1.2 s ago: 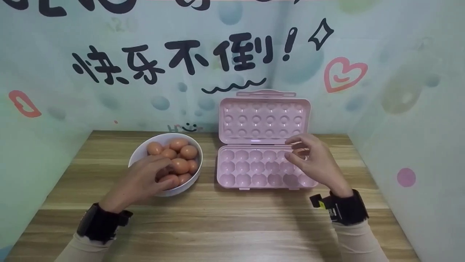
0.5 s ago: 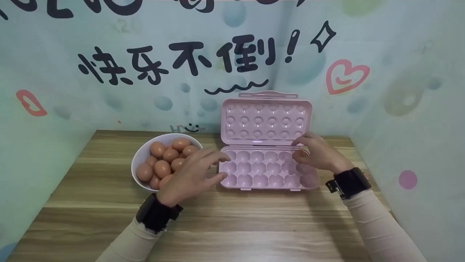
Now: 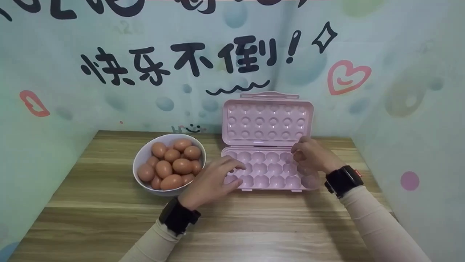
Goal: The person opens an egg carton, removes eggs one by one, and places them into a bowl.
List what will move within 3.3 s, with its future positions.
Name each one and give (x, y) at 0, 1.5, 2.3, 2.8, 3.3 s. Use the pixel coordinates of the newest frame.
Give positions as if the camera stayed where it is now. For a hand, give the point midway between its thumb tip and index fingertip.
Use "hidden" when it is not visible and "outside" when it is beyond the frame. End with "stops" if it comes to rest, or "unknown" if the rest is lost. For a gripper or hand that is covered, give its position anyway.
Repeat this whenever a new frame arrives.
brown egg: (299, 155) (269, 157) (250, 169) (182, 145) (151, 154)
left hand: (242, 170) (247, 162) (248, 163) (185, 140) (155, 147)
right hand: (296, 154) (270, 152) (256, 163) (269, 154) (271, 155)

